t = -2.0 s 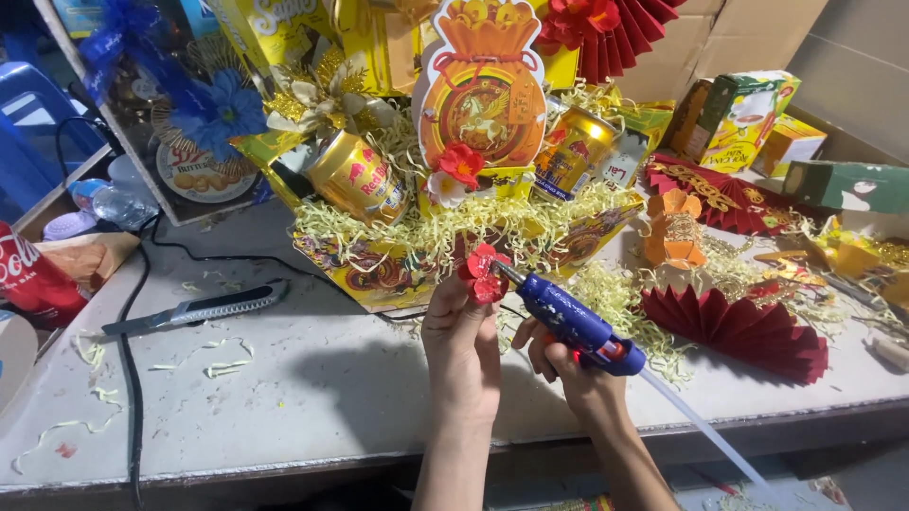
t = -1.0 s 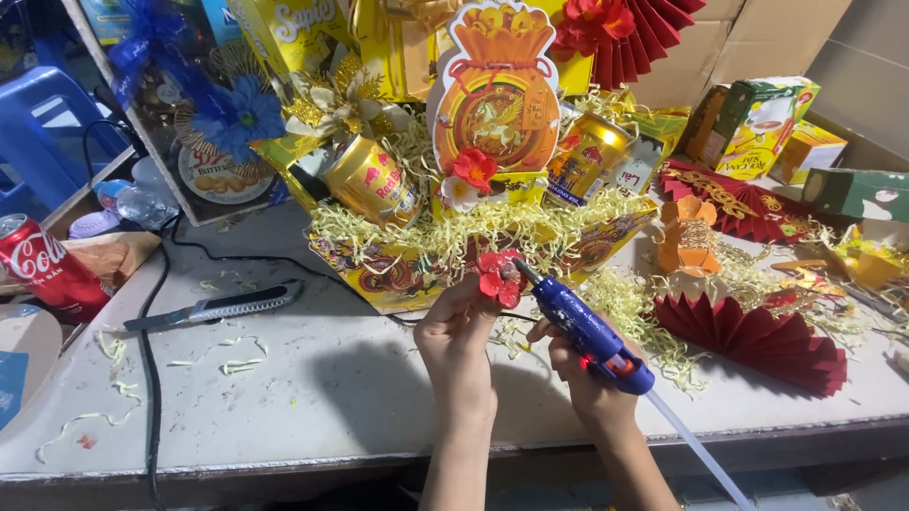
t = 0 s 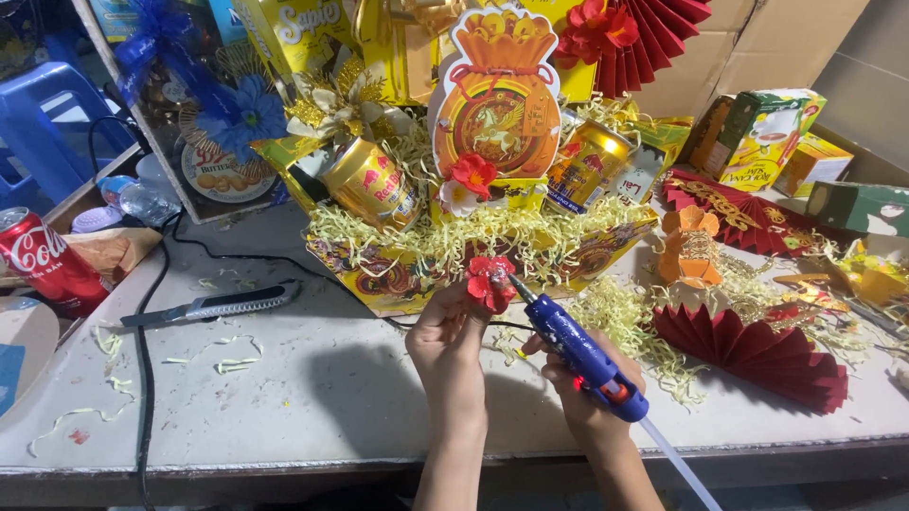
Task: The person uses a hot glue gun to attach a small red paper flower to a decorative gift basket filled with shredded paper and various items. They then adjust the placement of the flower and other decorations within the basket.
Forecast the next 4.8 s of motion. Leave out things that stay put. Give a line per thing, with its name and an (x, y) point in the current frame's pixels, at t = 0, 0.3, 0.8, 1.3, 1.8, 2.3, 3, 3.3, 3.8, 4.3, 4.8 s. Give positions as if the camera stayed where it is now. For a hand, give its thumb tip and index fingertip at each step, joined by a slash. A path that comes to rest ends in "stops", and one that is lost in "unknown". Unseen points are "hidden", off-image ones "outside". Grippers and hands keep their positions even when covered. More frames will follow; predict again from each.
blue hot glue gun: (582, 355) (564, 365) (588, 348) (593, 343) (588, 344) (585, 345) (585, 346) (585, 348) (579, 348) (577, 361) (582, 353)
right hand: (538, 369)/(553, 355) (525, 378)/(539, 341) (565, 366)/(560, 396) (566, 357)/(562, 384) (557, 362)/(561, 395) (552, 360)/(544, 382) (555, 361)/(545, 382) (555, 363)/(547, 384) (549, 358)/(540, 353) (553, 371)/(551, 362) (554, 369)/(537, 377)

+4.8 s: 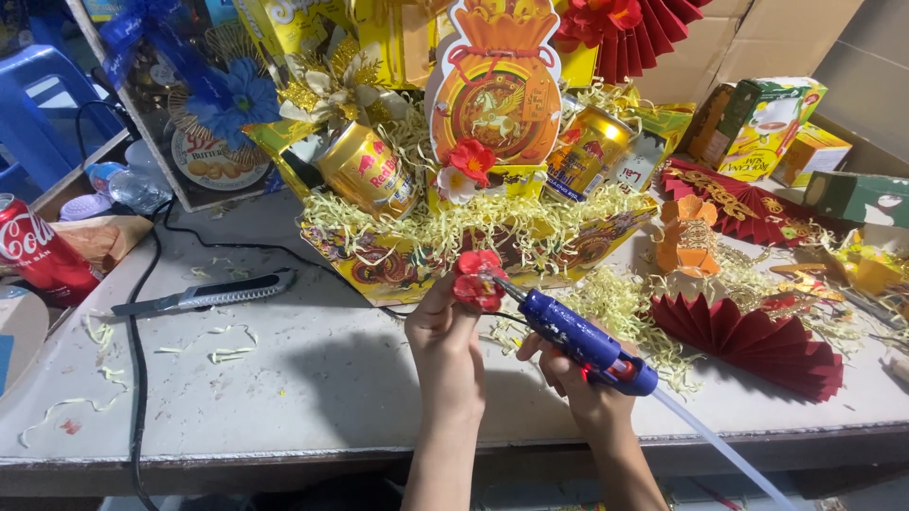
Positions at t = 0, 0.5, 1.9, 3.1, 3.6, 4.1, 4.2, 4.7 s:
small red paper flower: (477, 280) (477, 279) (493, 285) (147, 439) (100, 440) (3, 440) (156, 298) (356, 79)
blue hot glue gun: (582, 342) (577, 341) (587, 338) (428, 385) (256, 277) (261, 302) stops
left hand: (482, 291)/(482, 271) (482, 292)/(481, 271) (496, 295)/(493, 268) (158, 466)/(134, 440) unknown
right hand: (554, 358)/(536, 366) (550, 355)/(529, 355) (555, 351)/(537, 370) (431, 419)/(417, 364) (265, 312)/(279, 275) (315, 365)/(310, 327) (448, 337)/(443, 308) (562, 329)/(537, 336)

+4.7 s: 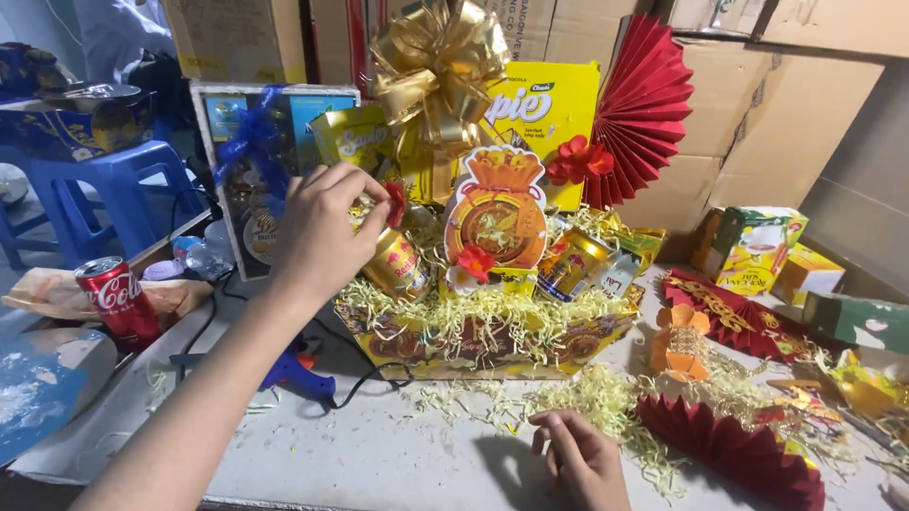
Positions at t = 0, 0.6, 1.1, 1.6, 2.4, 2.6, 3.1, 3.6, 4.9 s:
small red paper flower: (393, 203) (595, 314) (603, 316) (533, 271) (491, 300) (488, 296) (473, 259) (434, 251) (447, 256)
left hand: (386, 205)/(383, 202) (586, 312)/(587, 312) (568, 313)/(576, 301) (385, 217)/(401, 236) (465, 271)/(464, 253) (440, 247)/(452, 242) (403, 242)/(416, 241) (408, 239)/(402, 233) (451, 260)/(444, 252)
right hand: (551, 418)/(529, 423) (618, 335)/(624, 328) (620, 330)/(622, 323) (552, 271)/(554, 263) (511, 291)/(507, 289) (510, 291)/(506, 289) (495, 260)/(497, 253) (453, 245)/(453, 250) (547, 255)/(536, 246)

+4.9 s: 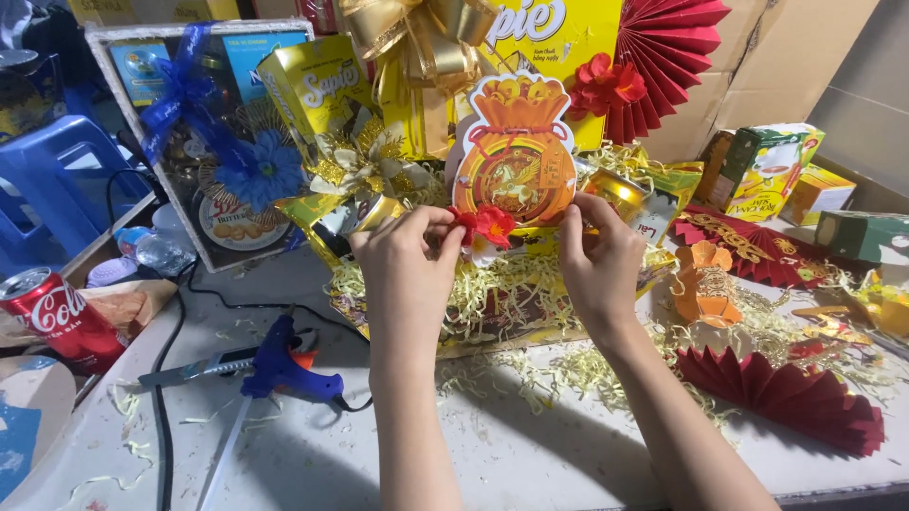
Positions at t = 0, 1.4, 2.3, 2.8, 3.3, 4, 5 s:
left hand: (465, 231)/(456, 223) (442, 233)/(441, 226) (456, 233)/(458, 220) (461, 231)/(460, 219) (462, 234)/(460, 222) (463, 235)/(458, 223) (579, 273)/(568, 308)
right hand: (574, 211)/(560, 201) (587, 213)/(569, 198) (586, 216)/(566, 206) (582, 217)/(564, 209) (581, 216)/(563, 209) (580, 216)/(562, 209) outside

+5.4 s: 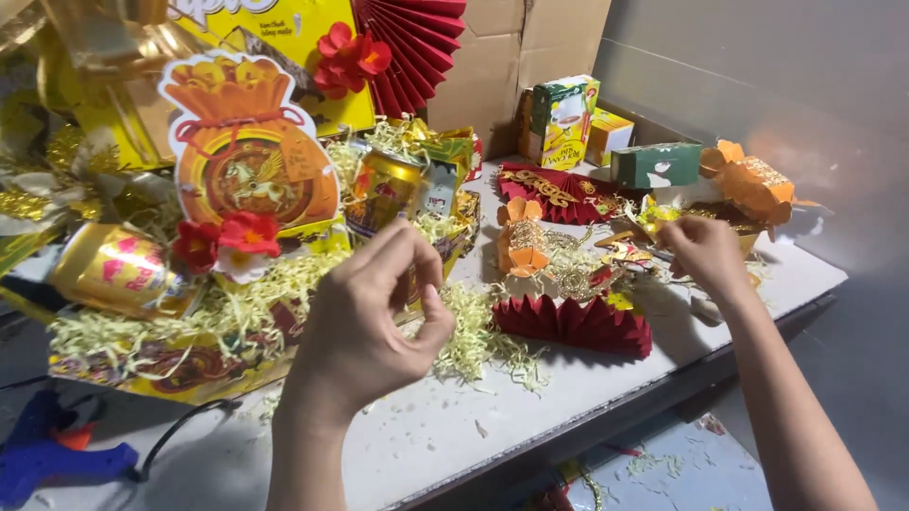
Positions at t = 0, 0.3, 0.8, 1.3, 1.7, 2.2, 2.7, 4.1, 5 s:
small brown decorative twig: hidden hidden (641, 237) (635, 228) (590, 222) (455, 261) (422, 250) (395, 117) (401, 116)
left hand: (429, 292)/(428, 294) (475, 309)/(482, 293) (468, 311)/(481, 300) (472, 302)/(478, 305) (485, 281)/(483, 273) (436, 272)/(442, 256) (387, 270)/(382, 271) outside/(31, 352) outside/(9, 342)
right hand: (661, 228)/(654, 239) (643, 267)/(645, 268) (649, 258)/(647, 255) (637, 244)/(640, 242) (591, 227)/(579, 232) (479, 255)/(479, 269) (463, 242)/(450, 227) (387, 100)/(390, 107) (392, 110)/(401, 119)

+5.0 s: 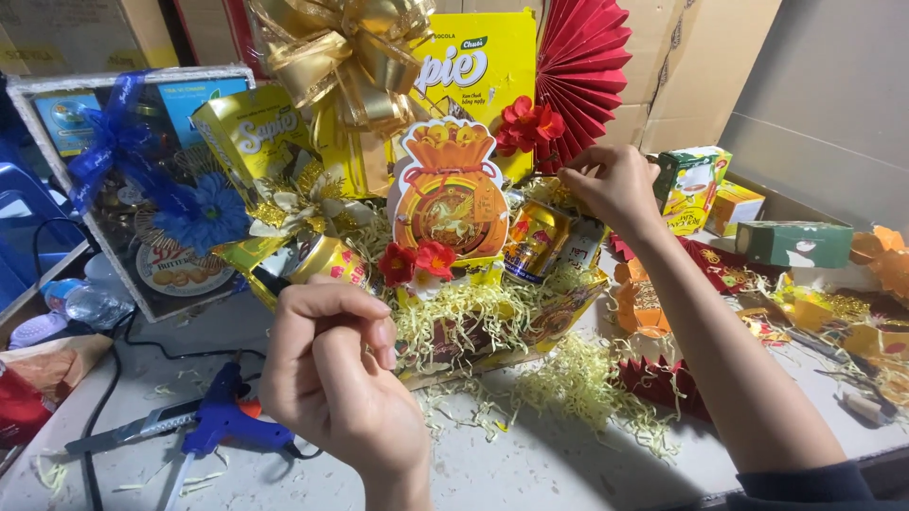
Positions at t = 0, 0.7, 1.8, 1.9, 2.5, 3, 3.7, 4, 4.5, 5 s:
blue hot glue gun: (230, 417) (230, 417) (230, 417) (230, 417) (230, 417) (230, 417) (230, 417) (230, 417) (230, 417) (240, 394)
small brown decorative twig: (565, 175) (564, 169) (530, 164) (508, 139) (495, 130) (494, 207) (496, 309) (472, 320) outside outside
left hand: (351, 320)/(380, 322) (356, 306)/(395, 305) (407, 271)/(427, 278) (357, 276)/(373, 292) (335, 265)/(377, 311) (488, 254)/(434, 212) (494, 323)/(511, 343) (458, 316)/(469, 309) outside/(145, 447) outside
right hand: (559, 168)/(564, 177) (557, 162)/(573, 175) (547, 178)/(541, 171) (533, 153)/(531, 143) (511, 121)/(513, 118) (510, 190)/(508, 190) (511, 304)/(502, 298) (480, 333)/(485, 332) (377, 468)/(337, 460) (251, 425)/(267, 384)

